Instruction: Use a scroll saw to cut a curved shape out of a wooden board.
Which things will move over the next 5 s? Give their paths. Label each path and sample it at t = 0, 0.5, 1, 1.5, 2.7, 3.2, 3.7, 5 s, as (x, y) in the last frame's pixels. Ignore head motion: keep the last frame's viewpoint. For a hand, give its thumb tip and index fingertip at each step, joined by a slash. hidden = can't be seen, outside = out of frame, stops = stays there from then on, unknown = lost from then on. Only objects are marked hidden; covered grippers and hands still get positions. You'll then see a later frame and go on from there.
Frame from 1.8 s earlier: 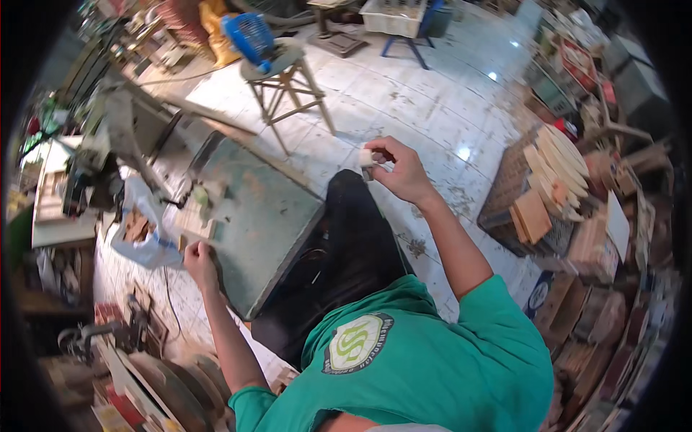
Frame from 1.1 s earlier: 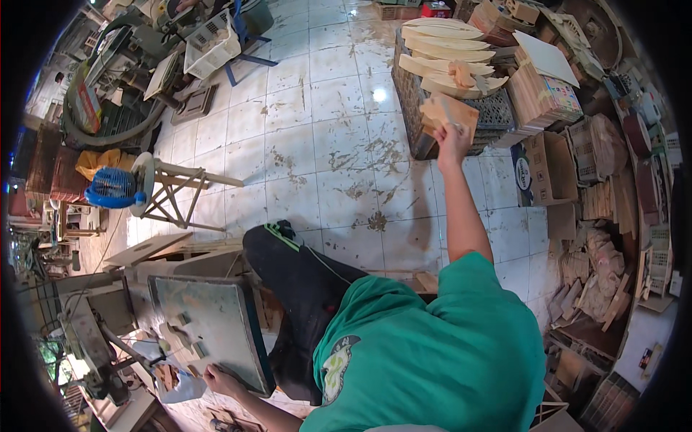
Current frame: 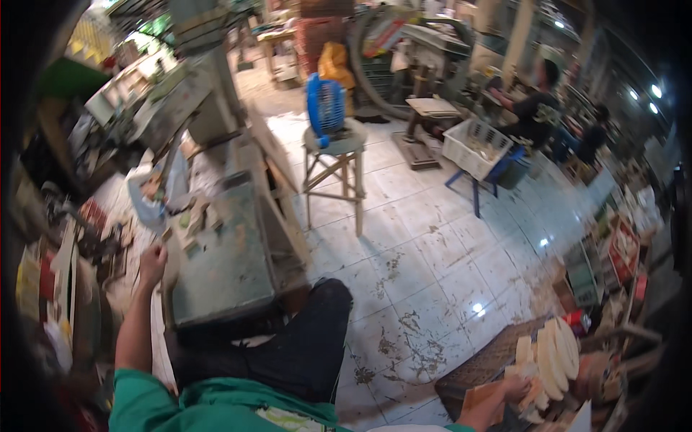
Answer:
wooden board with curved cut edge: (191, 227) (191, 227) (191, 227) (191, 227) (192, 299) (205, 313) (205, 310) (217, 302)
pale elongated wood offcut: hidden hidden hidden hidden (201, 263) (172, 232) hidden hidden
left hand: (165, 248)/(164, 257) (180, 246)/(163, 230) (169, 229)/(170, 238) (153, 223)/(155, 229) (191, 275)/(188, 269) (169, 230)/(174, 239) (168, 213)/(172, 215) (203, 313)/(196, 293)
right hand: (520, 379)/(526, 381) (394, 353)/(398, 346) (254, 300)/(249, 291) (231, 307)/(229, 300) (197, 318)/(200, 279) (230, 342)/(214, 296) (228, 342)/(217, 291) (233, 320)/(243, 286)

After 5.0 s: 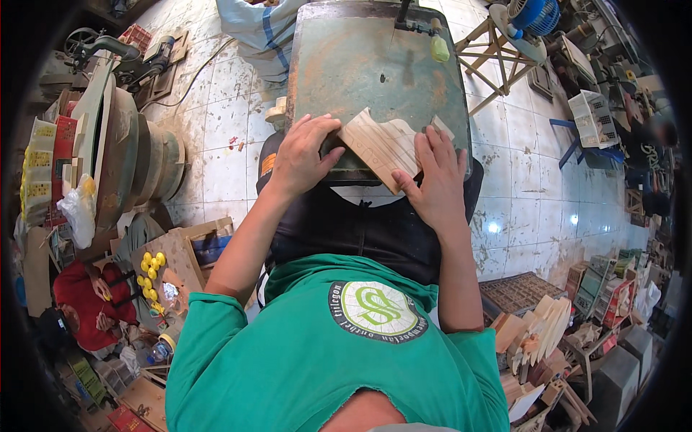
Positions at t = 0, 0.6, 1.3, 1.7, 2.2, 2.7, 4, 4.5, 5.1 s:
wooden board with curved cut edge: (387, 147) (379, 146) (370, 132) (367, 123) (391, 133) (395, 148) (376, 128) (370, 107) (366, 99)
left hand: (336, 150)/(341, 124) (337, 148)/(337, 135) (305, 133)/(313, 118) (306, 126)/(305, 110) (312, 137)/(312, 121) (336, 150)/(336, 131) (355, 162)/(360, 113) (355, 135)/(360, 84) (347, 126)/(360, 77)
right hand: (394, 173)/(420, 137) (383, 167)/(409, 125) (342, 156)/(376, 116) (334, 147)/(365, 112) (360, 150)/(384, 119) (446, 139)/(446, 119) (399, 153)/(406, 118) (393, 125)/(399, 90) (390, 120)/(398, 87)

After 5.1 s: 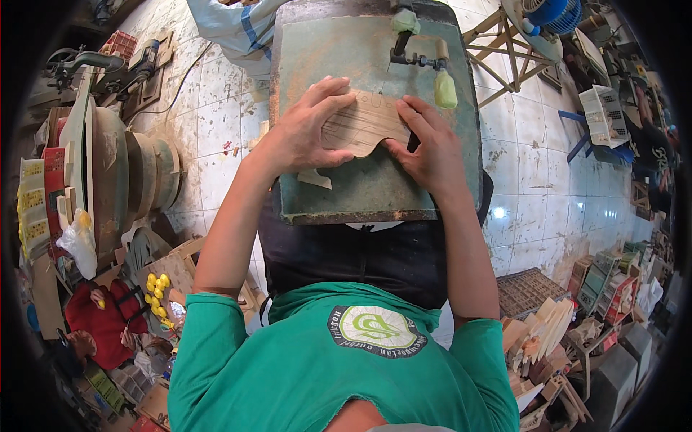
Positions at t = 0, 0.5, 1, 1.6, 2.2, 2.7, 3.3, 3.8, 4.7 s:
left hand: (341, 153)/(354, 95) (342, 149)/(355, 94) (339, 147)/(356, 93) (338, 146)/(355, 92) (339, 145)/(353, 92) (340, 144)/(353, 91) (343, 146)/(355, 90) (345, 144)/(354, 88) (357, 146)/(350, 93)
right hand: (391, 143)/(399, 104) (388, 143)/(399, 102) (387, 142)/(399, 103) (385, 141)/(398, 104) (387, 141)/(399, 101) (387, 138)/(399, 100) (389, 137)/(399, 100) (390, 134)/(399, 96) (395, 130)/(399, 91)

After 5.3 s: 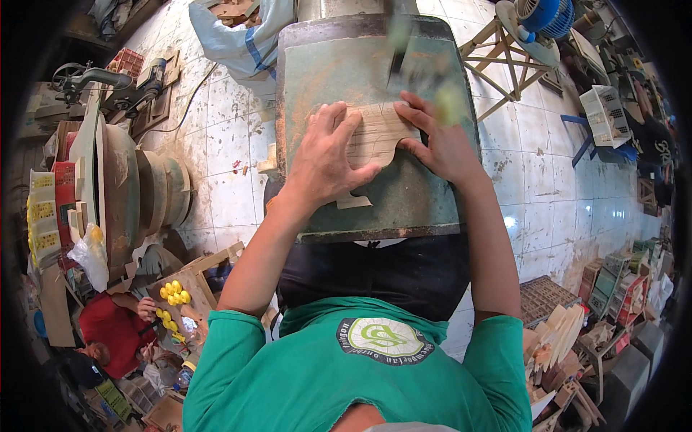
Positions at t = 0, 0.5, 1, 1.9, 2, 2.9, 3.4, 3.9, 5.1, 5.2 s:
wooden board with curved cut edge: (374, 136) (377, 140) (382, 137) (387, 132) (384, 132) (390, 128) (389, 124) (391, 122) (392, 109) (391, 109)
left hand: (369, 167)/(359, 113) (368, 154)/(367, 113) (368, 151)/(370, 113) (373, 147)/(368, 116) (366, 135)/(366, 118) (369, 134)/(381, 91) (378, 135)/(373, 91) (384, 136)/(366, 92) (377, 127)/(362, 97) (373, 124)/(362, 97)
right hand: (405, 142)/(399, 107) (399, 151)/(403, 111) (355, 194)/(396, 132) (372, 181)/(404, 125) (375, 180)/(405, 124) (404, 178)/(407, 118) (400, 172)/(406, 126) (412, 162)/(408, 118) (383, 146)/(410, 98) (384, 144)/(409, 96)

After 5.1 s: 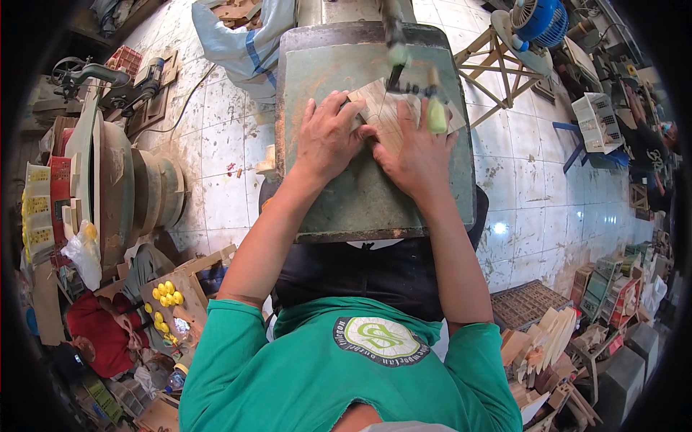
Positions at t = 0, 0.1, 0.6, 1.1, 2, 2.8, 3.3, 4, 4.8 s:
wooden board with curved cut edge: (388, 114) (387, 114) (385, 111) (382, 110) (378, 108) (380, 106) (379, 105) stops
left hand: (373, 131)/(360, 102) (369, 128)/(359, 102) (370, 126)/(356, 102) (366, 125)/(354, 105) (367, 125)/(351, 109) (365, 123)/(350, 111) stops
right hand: (378, 150)/(405, 104) (379, 148)/(404, 102) (383, 144)/(399, 96) (380, 140)/(396, 92) (387, 137)/(392, 90) (387, 136)/(389, 87) (387, 134)/(388, 86) (385, 130)/(387, 88) (387, 130)/(381, 92)

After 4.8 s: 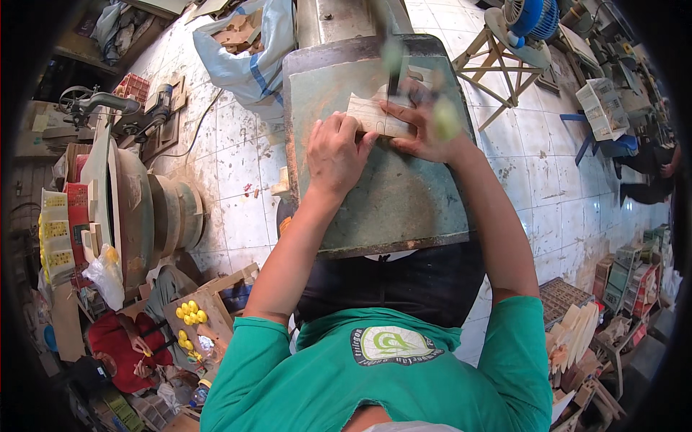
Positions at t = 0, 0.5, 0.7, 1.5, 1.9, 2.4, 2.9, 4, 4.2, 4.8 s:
wooden board with curved cut edge: (383, 116) (382, 115) (383, 113) (412, 211) (411, 219) (414, 228) (398, 217) (393, 180) (393, 180) (389, 189)
tiny square wood offcut: hidden hidden hidden hidden (406, 176) (435, 157) (461, 140) stops
left hand: (373, 137)/(356, 132) (372, 134)/(355, 130) (366, 130)/(355, 120) (403, 237)/(373, 190) (426, 265)/(404, 194) (407, 263)/(401, 198) (385, 244)/(372, 178) (386, 218)/(362, 141) (386, 217)/(362, 139) (379, 226)/(362, 145)
right hand: (394, 144)/(384, 106) (392, 143)/(381, 104) (392, 140)/(386, 103) (429, 201)/(430, 182) (420, 194)/(412, 174) (414, 189)/(422, 164) (405, 243)/(410, 181) unknown

